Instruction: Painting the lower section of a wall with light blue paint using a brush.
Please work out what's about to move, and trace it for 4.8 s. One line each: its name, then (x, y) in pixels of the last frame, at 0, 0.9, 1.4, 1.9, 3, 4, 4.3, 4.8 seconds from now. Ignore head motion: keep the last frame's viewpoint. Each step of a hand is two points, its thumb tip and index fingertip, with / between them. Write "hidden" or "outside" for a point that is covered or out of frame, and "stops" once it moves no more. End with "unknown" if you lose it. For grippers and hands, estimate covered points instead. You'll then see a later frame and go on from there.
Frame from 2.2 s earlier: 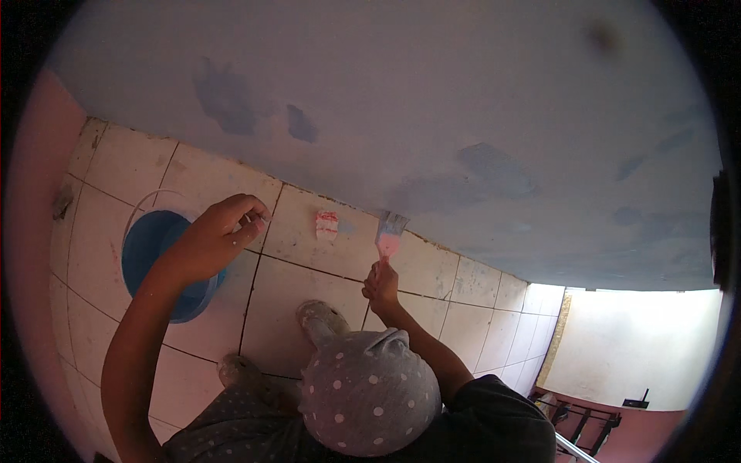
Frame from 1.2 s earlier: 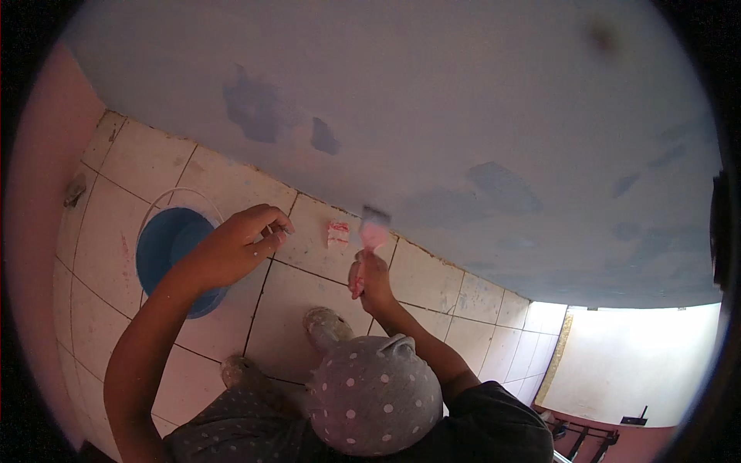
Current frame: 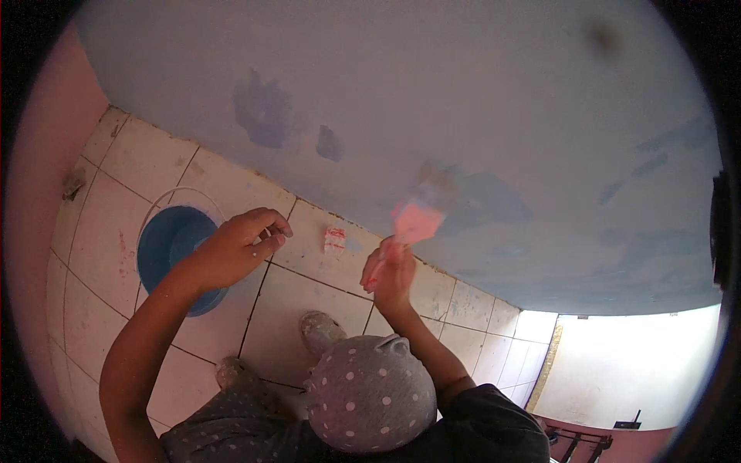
pink-handled paintbrush: (412, 226) (449, 216) (452, 236) (402, 251) (326, 209) (241, 272) (253, 287) (238, 303)
blue paint bucket: (183, 258) (183, 258) (183, 258) (183, 258) (183, 258) (223, 279) (217, 285) (224, 292)
left hand: (278, 242)/(282, 236) (278, 247)/(281, 240) (284, 242)/(286, 236) (264, 229)/(269, 224) (154, 199)/(153, 194) (193, 212)/(204, 234) (192, 222)/(201, 238) (172, 242)/(194, 258)
right hand: (400, 243)/(379, 252) (428, 233)/(405, 239) (445, 248)/(433, 268) (398, 259)/(383, 273) (315, 230)/(321, 228) (253, 277)/(269, 270) (248, 293)/(255, 293) (256, 297)/(255, 310)

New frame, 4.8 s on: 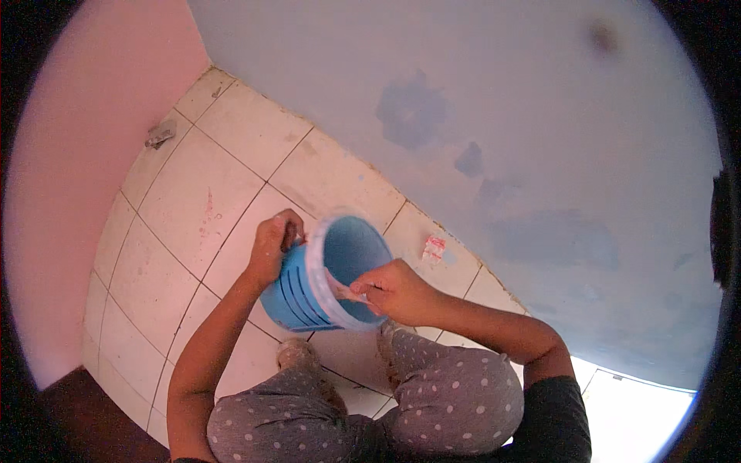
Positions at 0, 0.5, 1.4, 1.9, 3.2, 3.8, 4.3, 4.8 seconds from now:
pink-handled paintbrush: (342, 291) (375, 263) (415, 216) (368, 213) (376, 226) (411, 222) (449, 201) (442, 223)
blue paint bucket: (325, 277) (308, 297) (286, 267) stops
left hand: (285, 216)/(299, 236) (273, 229)/(284, 241) (244, 197)/(250, 234) (406, 265)/(396, 246) (385, 265)/(395, 271) (412, 270)/(406, 264) (423, 285)/(412, 277) (380, 280)/(382, 270)
right hand: (362, 289)/(357, 301) (433, 272)/(413, 272) (461, 221)/(431, 255) (427, 229)/(373, 253) (461, 214)/(436, 204) (418, 262)/(391, 275) (434, 230)/(431, 238) (431, 244)/(435, 244)

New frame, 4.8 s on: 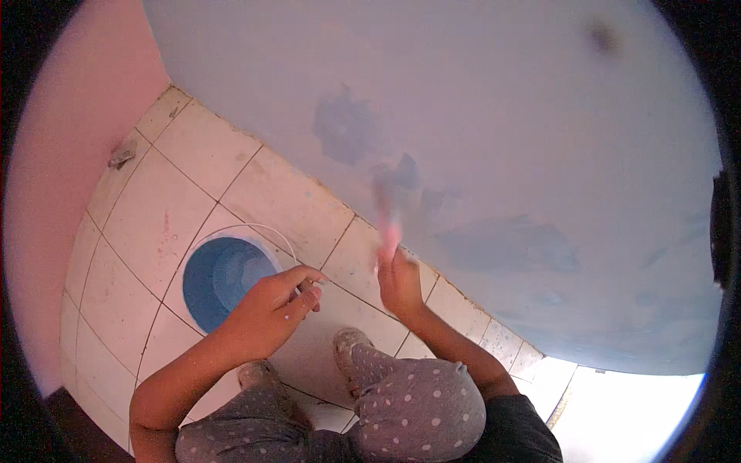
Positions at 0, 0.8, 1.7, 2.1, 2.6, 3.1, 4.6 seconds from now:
pink-handled paintbrush: (390, 234) (379, 216) (400, 216) (391, 230) (391, 203) (412, 182) (440, 255)
left hand: (317, 295)/(321, 285) (305, 297)/(314, 287) (305, 310)/(311, 300) (306, 311)/(316, 299) (305, 315)/(314, 305) (303, 315)/(313, 312) (309, 321)/(321, 318)
right hand: (379, 256)/(385, 256) (374, 229)/(368, 256) (380, 241)/(377, 259) (382, 238)/(369, 259) (376, 229)/(360, 249) (396, 194)/(382, 208) (423, 267)/(416, 273)

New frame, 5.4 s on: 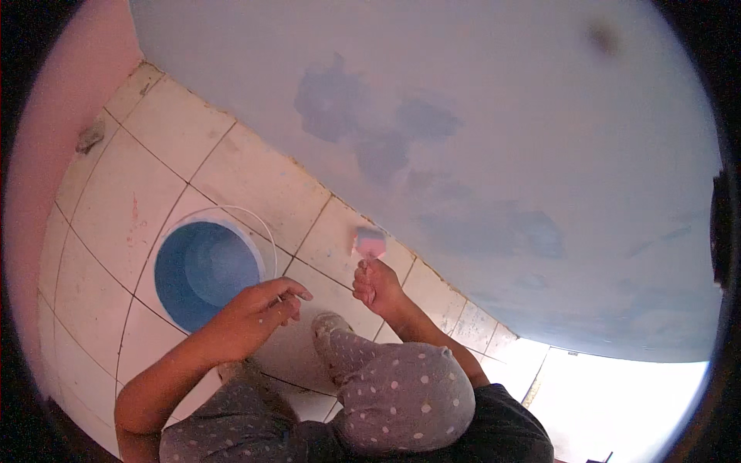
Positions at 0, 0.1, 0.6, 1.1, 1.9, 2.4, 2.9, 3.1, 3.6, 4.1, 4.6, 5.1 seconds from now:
pink-handled paintbrush: (369, 249) (398, 231) (380, 239) (421, 224) (422, 218) (374, 216) (334, 252) (245, 300) (237, 285) (227, 235) (203, 210) (224, 174)
blue paint bucket: (208, 275) (208, 275) (208, 275) (208, 275) (208, 275) (208, 275) (216, 282) (231, 298) (249, 282) (207, 230) (206, 200) (196, 194)
left hand: (295, 305)/(306, 302) (293, 308)/(304, 304) (304, 309)/(313, 306) (297, 311)/(307, 309) (311, 336)/(318, 330) (240, 276)/(250, 268) (165, 221)/(173, 236) (184, 234)/(192, 241) (211, 213)/(217, 223) (165, 159)/(172, 210) (206, 132)/(198, 179) (194, 117)/(191, 156)
right hand: (373, 247)/(367, 260) (393, 240)/(379, 255) (379, 239)/(368, 256) (400, 231)/(382, 246) (409, 232)/(398, 244) (364, 233)/(363, 236) (355, 275)/(355, 266) (295, 298)/(279, 281) (259, 290)/(249, 286) (224, 235)/(234, 231) (219, 227)/(220, 222) (241, 197)/(235, 182)

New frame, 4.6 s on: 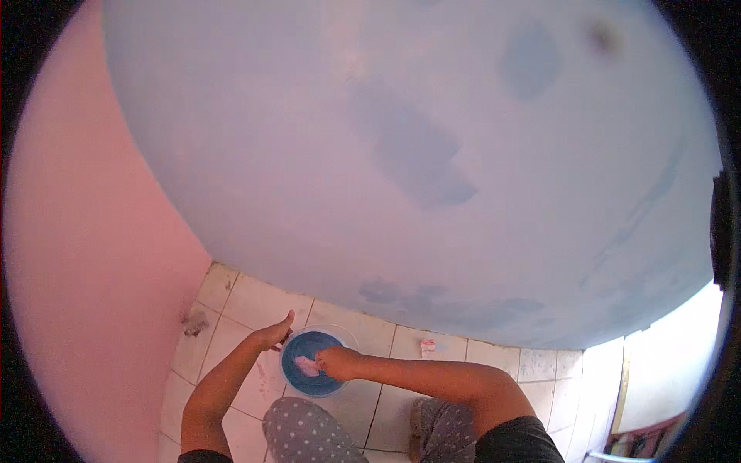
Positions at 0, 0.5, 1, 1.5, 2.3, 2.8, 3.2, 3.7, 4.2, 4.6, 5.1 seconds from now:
pink-handled paintbrush: (309, 366) (316, 342) (404, 358) (540, 300) (534, 308) (525, 296) (493, 334) (550, 303) (550, 298) (473, 350) (330, 358)
left hand: (290, 316)/(294, 344) (277, 308)/(281, 328) (280, 294)/(292, 310) (411, 317)/(412, 320) (396, 342)/(402, 342) (388, 347)/(393, 345) (373, 347)/(377, 348) (374, 354)/(377, 354) (377, 355)/(381, 354) (321, 328)/(327, 331) (267, 350)/(270, 350)
right hand: (324, 373)/(323, 370) (332, 353)/(325, 344) (427, 385)/(422, 368) (522, 353)/(541, 329) (506, 367)/(533, 335) (494, 362)/(527, 330) (479, 388)/(502, 361) (529, 358)/(553, 326) (530, 362)/(551, 327) (463, 388)/(476, 369) (349, 389)/(340, 385)

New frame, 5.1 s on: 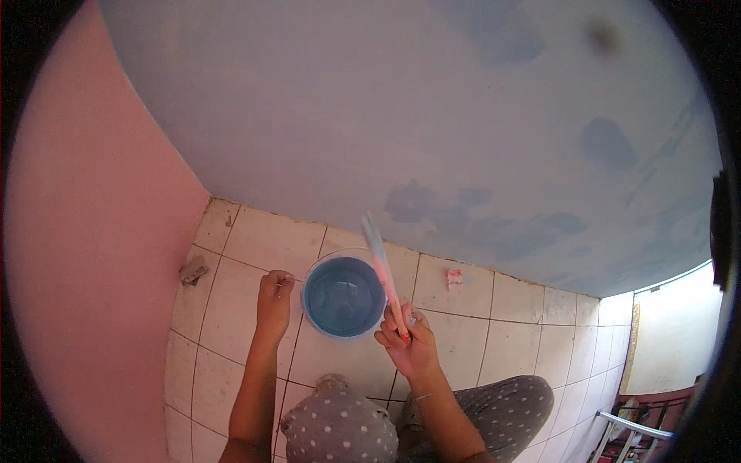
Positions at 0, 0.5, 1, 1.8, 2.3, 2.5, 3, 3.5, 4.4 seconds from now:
pink-handled paintbrush: (384, 274) (409, 253) (387, 204) (362, 175) (347, 170) (325, 194) (314, 178) (304, 153) (322, 175)
blue paint bucket: (344, 296) (346, 295) (268, 302) stops
left hand: (291, 279)/(293, 280) (292, 283)/(301, 292) (213, 291)/(224, 301) (276, 274)/(275, 270) (269, 273)/(272, 272) (262, 275)/(266, 272) (255, 277)/(258, 273) (256, 276)/(259, 272) (279, 270)/(279, 268)
right hand: (412, 312)/(398, 309) (395, 287)/(394, 276) (373, 240)/(373, 231) (343, 206)/(345, 206) (332, 198)/(334, 199) (317, 220)/(319, 220) (304, 209)/(305, 206) (294, 189)/(292, 186) (324, 205)/(318, 205)

